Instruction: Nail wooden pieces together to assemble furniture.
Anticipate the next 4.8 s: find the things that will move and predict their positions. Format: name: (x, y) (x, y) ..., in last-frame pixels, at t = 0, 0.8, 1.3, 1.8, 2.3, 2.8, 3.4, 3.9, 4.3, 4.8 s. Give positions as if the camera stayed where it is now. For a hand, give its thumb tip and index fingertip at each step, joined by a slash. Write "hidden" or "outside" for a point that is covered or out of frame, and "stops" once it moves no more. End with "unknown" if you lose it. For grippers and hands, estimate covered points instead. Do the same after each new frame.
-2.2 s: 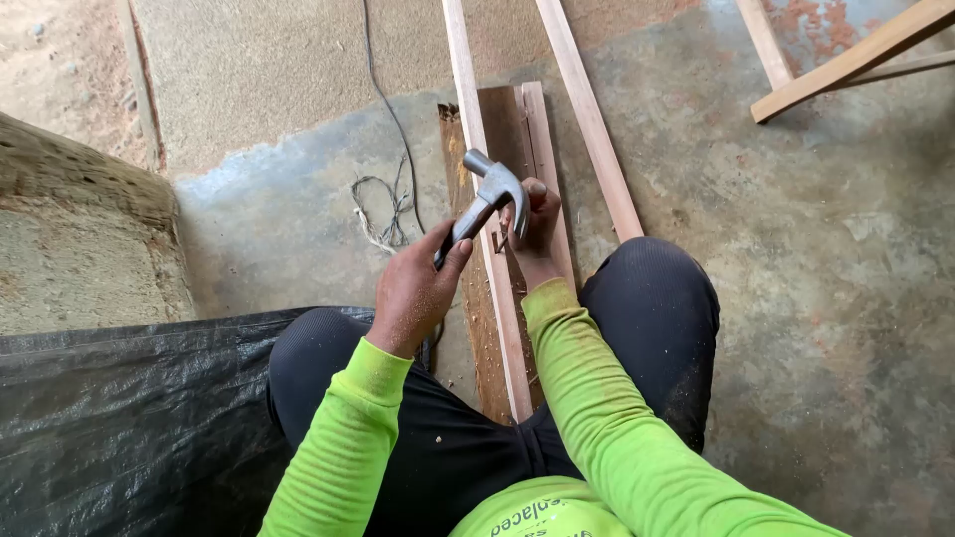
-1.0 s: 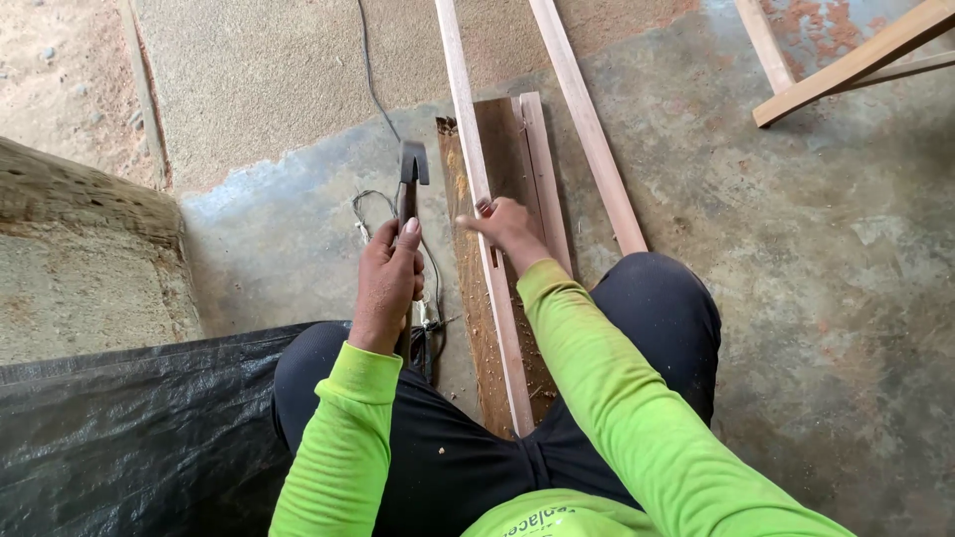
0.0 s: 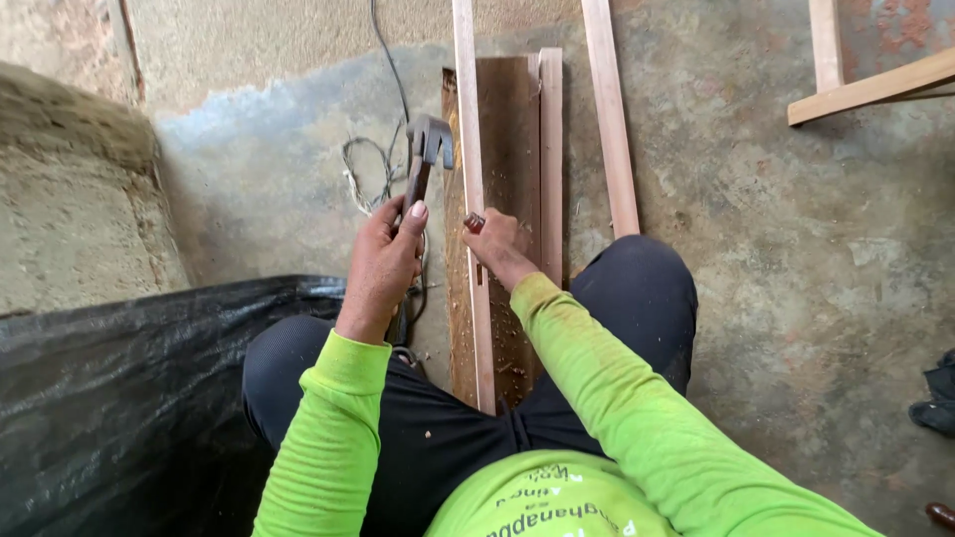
claw hammer: (416, 188) (410, 191) (436, 173) (430, 202) (415, 229) (461, 222) (489, 221) (489, 231) (486, 234) (483, 237)
chisel with red-brown handle: (476, 231) (496, 191) (503, 219) (503, 222) (505, 220) (508, 236) (512, 225) (510, 234) stops
left hand: (422, 206)/(424, 199) (418, 216)/(423, 213) (446, 197)/(447, 187) (440, 237)/(439, 220) (425, 263)/(425, 247) (464, 255)/(442, 247) (486, 255)/(450, 253) (490, 259)/(451, 257) stops
right hand: (466, 237)/(484, 229) (485, 203)/(494, 191) (480, 198)/(493, 207) (478, 203)/(492, 212) (480, 200)/(497, 210) (492, 206)/(500, 222) (502, 207)/(512, 204) (485, 214)/(497, 225) (476, 225)/(484, 225) (481, 217)/(489, 222)

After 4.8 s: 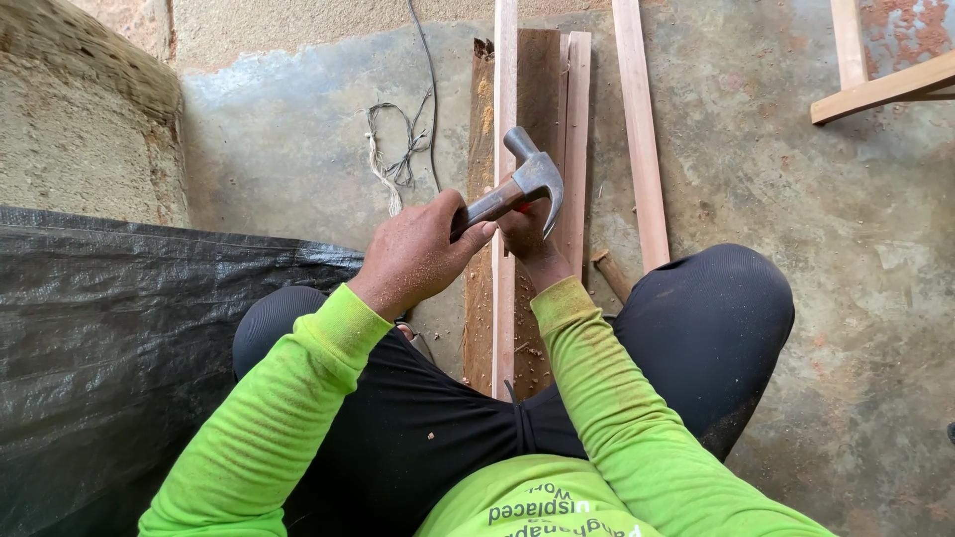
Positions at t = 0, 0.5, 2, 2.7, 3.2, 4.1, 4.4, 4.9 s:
claw hammer: (489, 206) (491, 210) (491, 211) (483, 206) (484, 196) (491, 231) (492, 215) (491, 210)
chisel with red-brown handle: (515, 218) (522, 221) (522, 220) (519, 198) (519, 214) (520, 244) (527, 217) (522, 222)
left hand: (492, 231)/(454, 229) (492, 235)/(456, 230) (490, 237)/(462, 225) (480, 230)/(454, 228) (481, 221)/(460, 204) (489, 252)/(461, 244) (488, 239)/(467, 224) (486, 235)/(467, 218)
right hand: (490, 196)/(498, 202) (500, 199)/(510, 210) (498, 198)/(507, 212) (507, 159)/(509, 168) (496, 189)/(506, 192) (500, 205)/(505, 215) (518, 183)/(523, 198) (495, 209)/(501, 209)

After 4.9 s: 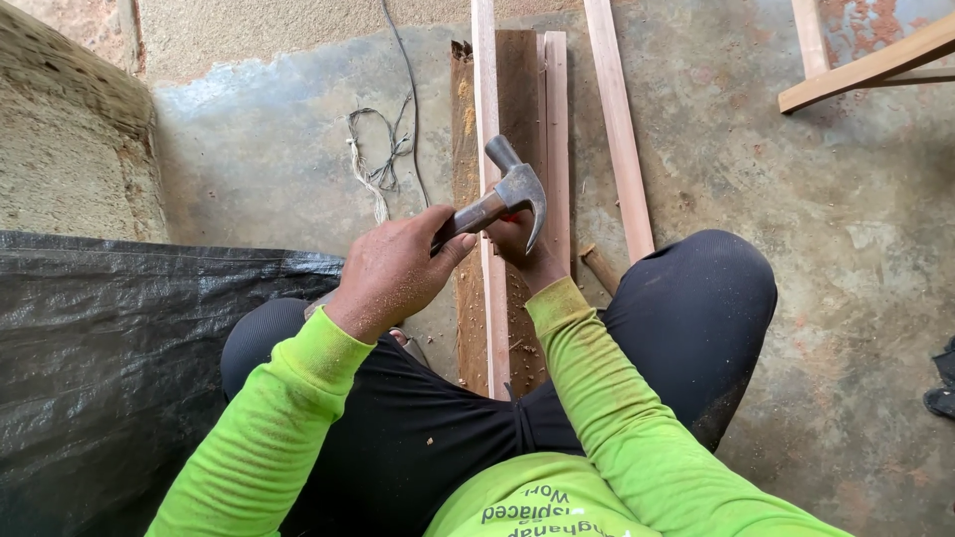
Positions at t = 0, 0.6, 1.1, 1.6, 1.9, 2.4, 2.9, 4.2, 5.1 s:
claw hammer: (476, 215) (477, 228) (478, 219) (489, 229) (486, 223) (476, 208) (482, 208) (491, 202) (470, 169)
chisel with red-brown handle: (507, 224) (507, 233) (510, 226) (513, 237) (511, 225) (507, 219) (509, 214) (499, 208) (503, 189)
left hand: (472, 240)/(452, 224) (474, 251)/(449, 241) (474, 245)/(454, 226) (484, 254)/(458, 240) (482, 248)/(463, 228) (473, 235)/(450, 217) (477, 235)/(454, 217) (489, 231)/(467, 202) (469, 191)/(444, 194)
right hand: (480, 213)/(486, 212) (479, 208)/(488, 215) (502, 195)/(505, 208) (492, 207)/(495, 215) (506, 189)/(504, 201) (496, 180)/(496, 193) (495, 189)/(499, 197) (482, 194)/(484, 210) (491, 139)/(488, 156)

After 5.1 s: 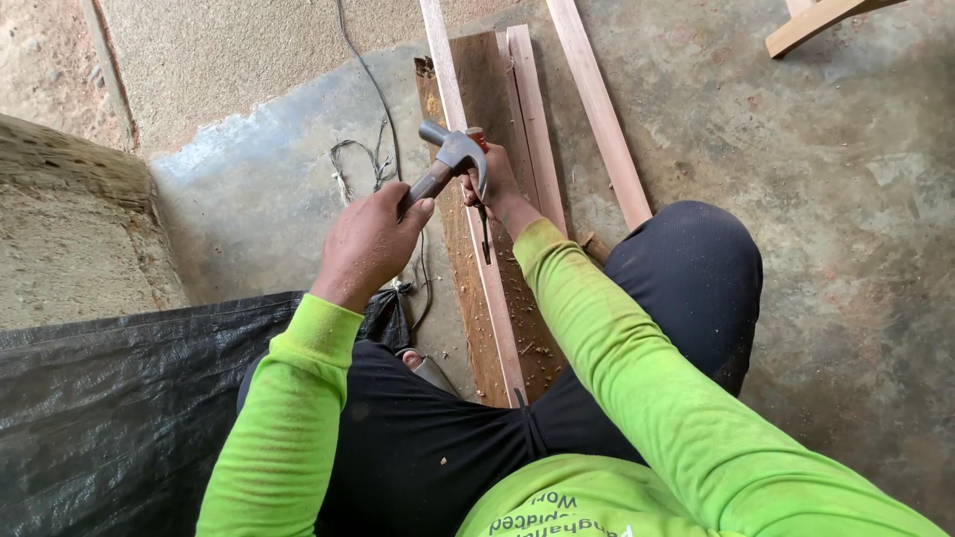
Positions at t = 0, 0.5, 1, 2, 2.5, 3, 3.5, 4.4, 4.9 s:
claw hammer: (428, 183) (416, 184) (419, 194) (438, 206) (447, 206) (438, 195) (442, 214) (446, 209) (451, 210)
chisel with red-brown handle: (480, 194) (478, 209) (479, 213) (480, 210) (483, 213) (480, 204) (495, 200) (486, 217) (489, 216)
left hand: (429, 205)/(409, 211) (416, 206)/(396, 194) (419, 220)/(398, 202) (437, 230)/(417, 213) (447, 229)/(427, 218) (438, 218)/(418, 217) (438, 236)/(420, 230) (442, 234)/(425, 219) (445, 235)/(432, 218)
right hand: (459, 148)/(460, 165) (446, 177)/(456, 184) (450, 184)/(464, 193) (456, 189)/(457, 202) (462, 195)/(463, 200) (448, 179)/(454, 188) (475, 162)/(479, 179) (468, 186)/(472, 197) (473, 189)/(471, 199)

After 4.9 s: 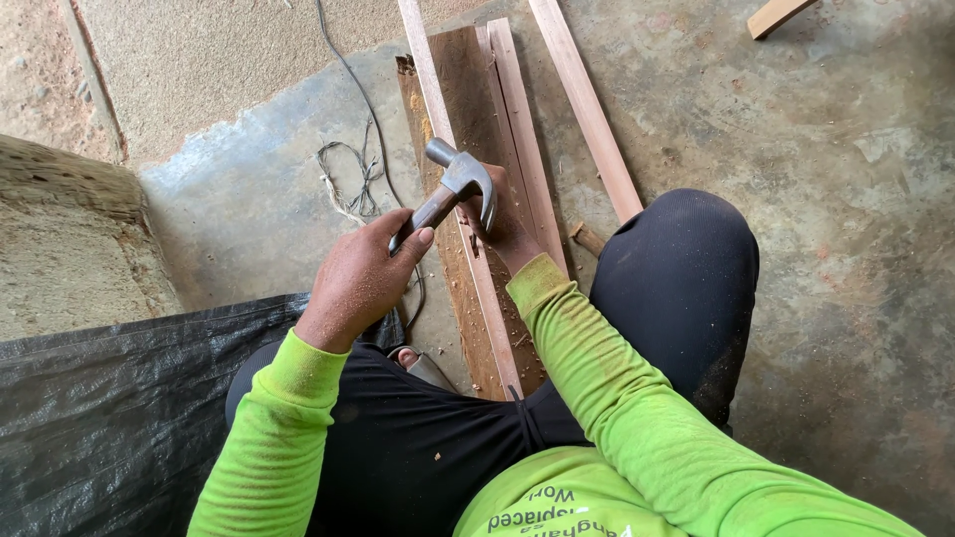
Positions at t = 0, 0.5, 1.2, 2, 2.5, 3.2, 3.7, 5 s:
claw hammer: (434, 209) (441, 202) (446, 204) (434, 192) (423, 192) (396, 196) (403, 205) (411, 211)
left hand: (430, 235)/(416, 218) (436, 235)/(420, 209) (444, 231)/(420, 224) (434, 222)/(414, 198) (424, 213)/(405, 216) (396, 221)/(379, 211) (401, 228)/(384, 220) (410, 236)/(397, 224)
right hand: (457, 187)/(458, 197) (444, 190)/(454, 199) (452, 186)/(453, 197) (443, 178)/(455, 193) (434, 161)/(436, 177) (430, 172)/(440, 183) (434, 194)/(448, 204) (433, 187)/(442, 193)

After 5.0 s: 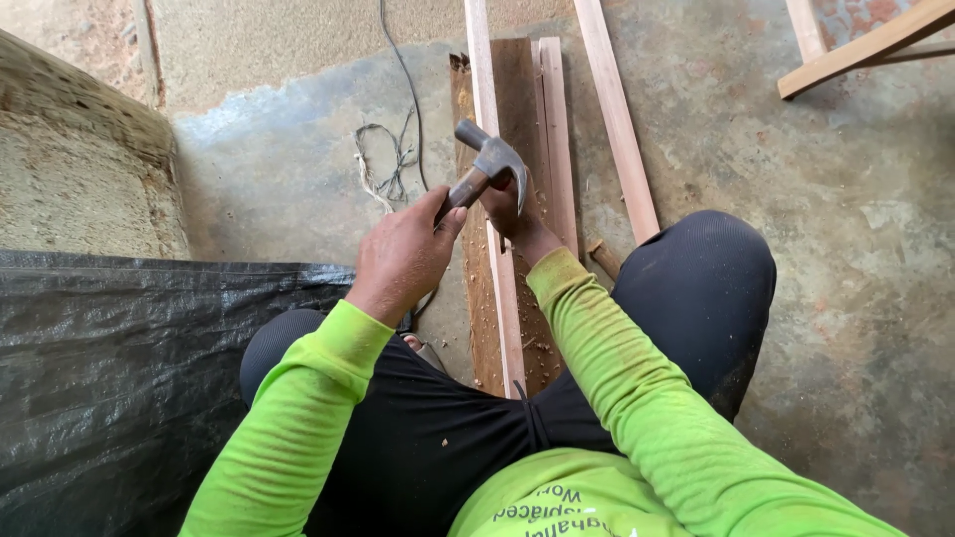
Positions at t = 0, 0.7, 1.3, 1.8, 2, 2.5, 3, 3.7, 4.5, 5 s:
claw hammer: (466, 189) (446, 180) (429, 168) (441, 189) (431, 188) (430, 168) (457, 187) (475, 198) (470, 172) (474, 189)
chisel with red-brown handle: (500, 201) (504, 179) (500, 184) (501, 190) (504, 187) (510, 189) (501, 204) (502, 207) (501, 193) (503, 201)
left hand: (462, 213)/(447, 200) (443, 198)/(429, 185) (423, 188)/(414, 177) (438, 208)/(427, 201) (425, 209)/(412, 195) (426, 193)/(417, 178) (459, 214)/(441, 189) (474, 224)/(455, 199) (465, 205)/(452, 181) (471, 213)/(454, 202)
right hand: (476, 174)/(483, 181) (486, 129)/(487, 146) (474, 147)/(483, 160) (486, 136)/(486, 155) (487, 143)/(492, 157) (489, 150)/(496, 164) (476, 175)/(491, 189) (473, 192)/(477, 194) (480, 174)/(485, 184) (481, 171)/(486, 183)

